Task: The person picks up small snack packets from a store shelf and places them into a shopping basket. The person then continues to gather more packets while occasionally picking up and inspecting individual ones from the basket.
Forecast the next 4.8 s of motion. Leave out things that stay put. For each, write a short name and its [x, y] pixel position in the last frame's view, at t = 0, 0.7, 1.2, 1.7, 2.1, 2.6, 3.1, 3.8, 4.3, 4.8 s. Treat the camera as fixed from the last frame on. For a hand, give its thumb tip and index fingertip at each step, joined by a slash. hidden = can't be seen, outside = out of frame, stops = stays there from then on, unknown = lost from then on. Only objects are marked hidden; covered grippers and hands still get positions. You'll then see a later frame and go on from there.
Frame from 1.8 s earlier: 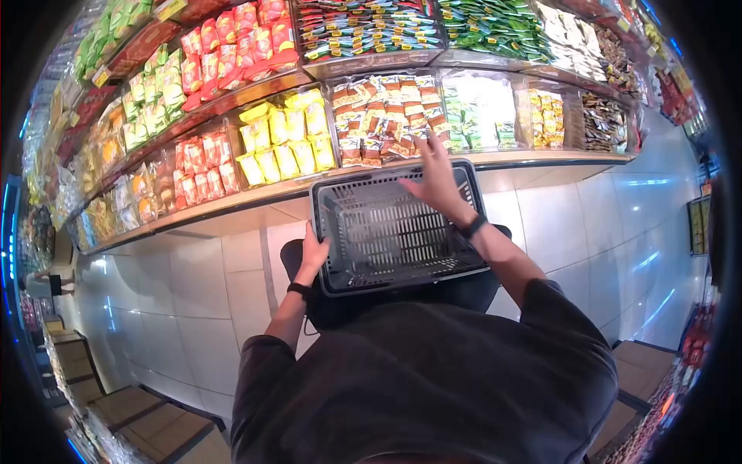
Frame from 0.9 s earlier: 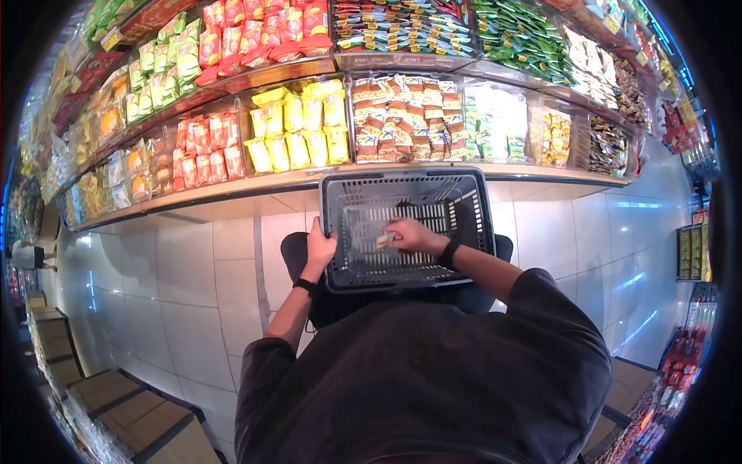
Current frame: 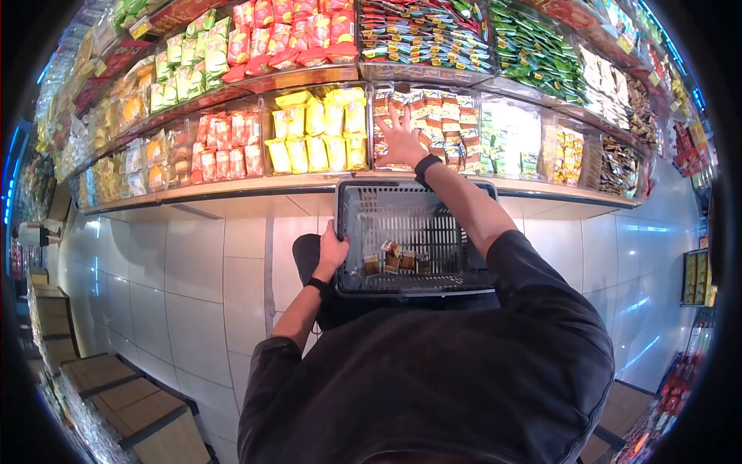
handful of brown snack packets: [394, 119] [390, 252] hidden hidden hidden hidden hidden hidden hidden hidden
handful of brown snack packets: hidden hidden [394, 113] [375, 212] hidden hidden hidden hidden hidden hidden
handful of brown snack packets: hidden hidden hidden hidden [440, 118] [414, 186] hidden hidden hidden hidden
right hand: [381, 164]/[377, 122] [396, 258]/[385, 230] [381, 145]/[376, 109] [389, 227]/[380, 212] [410, 140]/[422, 107] [410, 194]/[405, 171] [450, 144]/[459, 120] [436, 183]/[440, 160] [438, 181]/[447, 160] [409, 170]/[423, 145]

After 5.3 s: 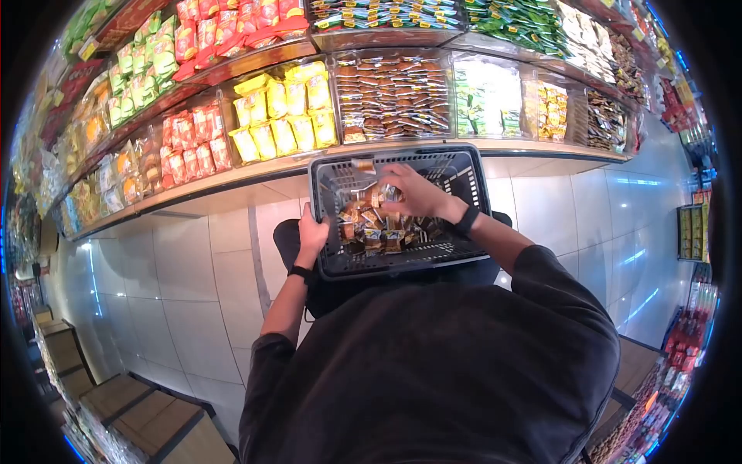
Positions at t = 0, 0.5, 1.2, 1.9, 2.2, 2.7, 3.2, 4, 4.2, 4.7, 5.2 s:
handful of brown snack packets: hidden hidden [354, 71] [352, 73] [350, 68] [380, 186] hidden hidden hidden hidden hidden
right hand: [384, 200]/[381, 180] [357, 151]/[351, 139] [344, 107]/[337, 68] [357, 108]/[340, 72] [356, 106]/[339, 70] [397, 210]/[371, 164] [372, 107]/[350, 80] [373, 108]/[345, 90] [372, 120]/[356, 92] [385, 128]/[371, 98] [390, 118]/[369, 83]

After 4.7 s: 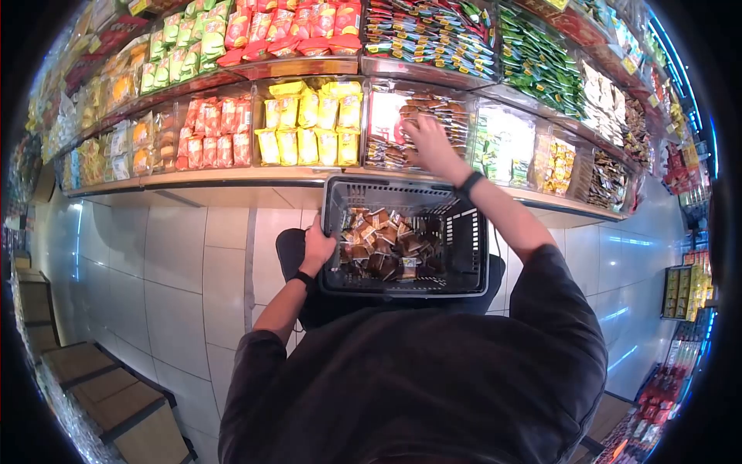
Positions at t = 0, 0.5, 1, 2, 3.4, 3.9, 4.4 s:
handful of brown snack packets: [417, 116] [415, 105] [415, 109] [403, 102] hidden hidden hidden
right hand: [407, 159]/[400, 128] [411, 150]/[398, 112] [415, 141]/[397, 113] [402, 129]/[394, 119] [430, 136]/[421, 108] [426, 142]/[413, 108] [431, 144]/[413, 115]

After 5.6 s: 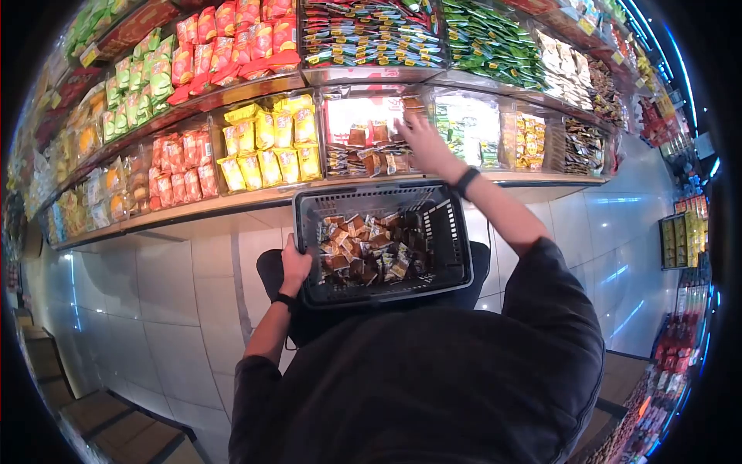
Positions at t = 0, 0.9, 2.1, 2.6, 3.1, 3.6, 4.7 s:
black plastic shopping basket: [383, 241] [360, 243] [388, 243] stops
bunch of brown snack packets: hidden hidden [365, 162] [366, 156] [363, 155] [359, 152] [402, 156]
left hand: [309, 247]/[301, 239] [307, 249]/[298, 234] [331, 205]/[320, 182] [344, 173]/[353, 146] [343, 168]/[353, 141] [339, 162]/[353, 141] [393, 177]/[393, 145]
right hand: [410, 161]/[395, 128] [397, 122]/[391, 118] [384, 210]/[381, 175] [368, 179]/[365, 147] [364, 174]/[363, 143] [365, 166]/[366, 150] [405, 178]/[408, 142]

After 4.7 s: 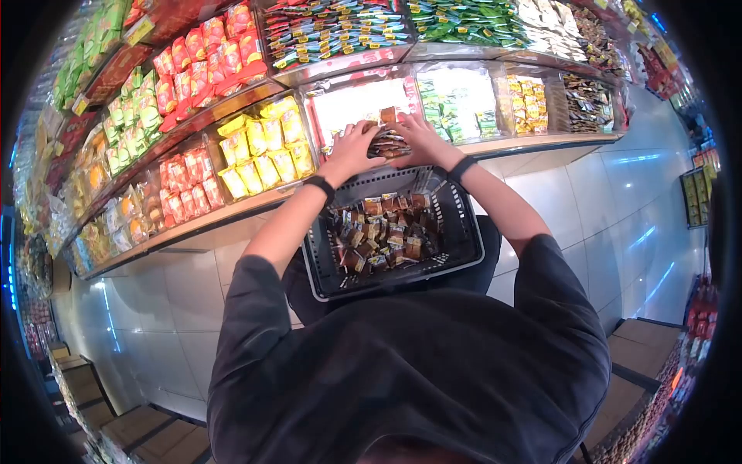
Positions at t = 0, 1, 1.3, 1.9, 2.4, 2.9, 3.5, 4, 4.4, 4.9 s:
bunch of brown snack packets: hidden [371, 135] [372, 127] [392, 219] hidden hidden hidden hidden hidden hidden
bunch of brown snack packets: hidden hidden hidden [388, 134] [376, 136] [373, 133] [386, 219] hidden hidden hidden
bunch of brown snack packets: hidden hidden hidden hidden hidden hidden [363, 139] [362, 138] [365, 142] [383, 209]
left hand: [382, 161]/[377, 129] [358, 151]/[365, 137] [364, 145]/[367, 127] [387, 227]/[386, 215] [371, 159]/[366, 133] [374, 149]/[369, 132] [383, 235]/[379, 201] [367, 153]/[346, 116] [368, 154]/[358, 138] [380, 214]/[374, 196]
right hand: [396, 160]/[392, 124] [381, 152]/[380, 128] [380, 139]/[375, 123] [404, 229]/[398, 198] [384, 158]/[380, 122] [377, 151]/[375, 122] [396, 231]/[392, 206] [369, 148]/[374, 124] [366, 152]/[367, 139] [389, 228]/[386, 206]

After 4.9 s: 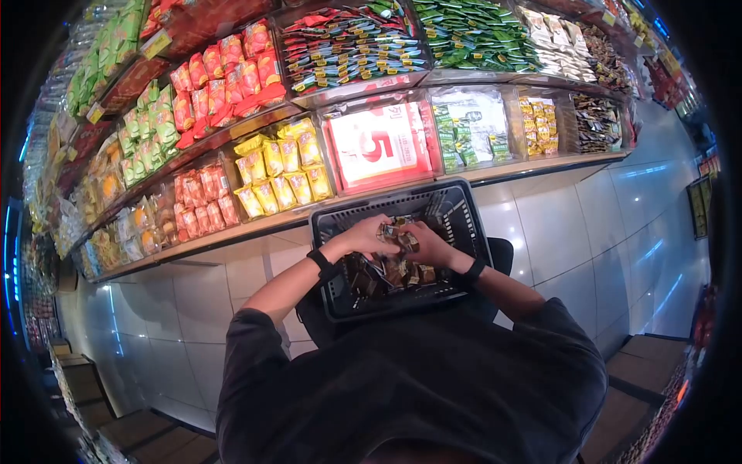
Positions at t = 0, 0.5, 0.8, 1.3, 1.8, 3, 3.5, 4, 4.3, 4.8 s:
small brown snack packet: hidden hidden [338, 114] [366, 134] [395, 228] [382, 257] [374, 127] [355, 110] [355, 112] [365, 155]
small brown snack packet: hidden hidden hidden [431, 251] [419, 236] hidden hidden hidden hidden hidden
left hand: [395, 240]/[389, 221] [347, 131]/[331, 111] [341, 123]/[340, 119] [364, 139]/[359, 136] [402, 232]/[399, 225] [382, 267]/[380, 251] [308, 262]/[302, 254] [304, 267]/[302, 263] stops
right hand: [403, 252]/[401, 231] [414, 265]/[413, 250] [426, 272]/[425, 259] [431, 268]/[432, 255] [414, 247]/[414, 243] [387, 273]/[389, 261] [383, 133]/[386, 131] [363, 115]/[362, 113] [364, 116]/[361, 111] [371, 151]/[373, 153]

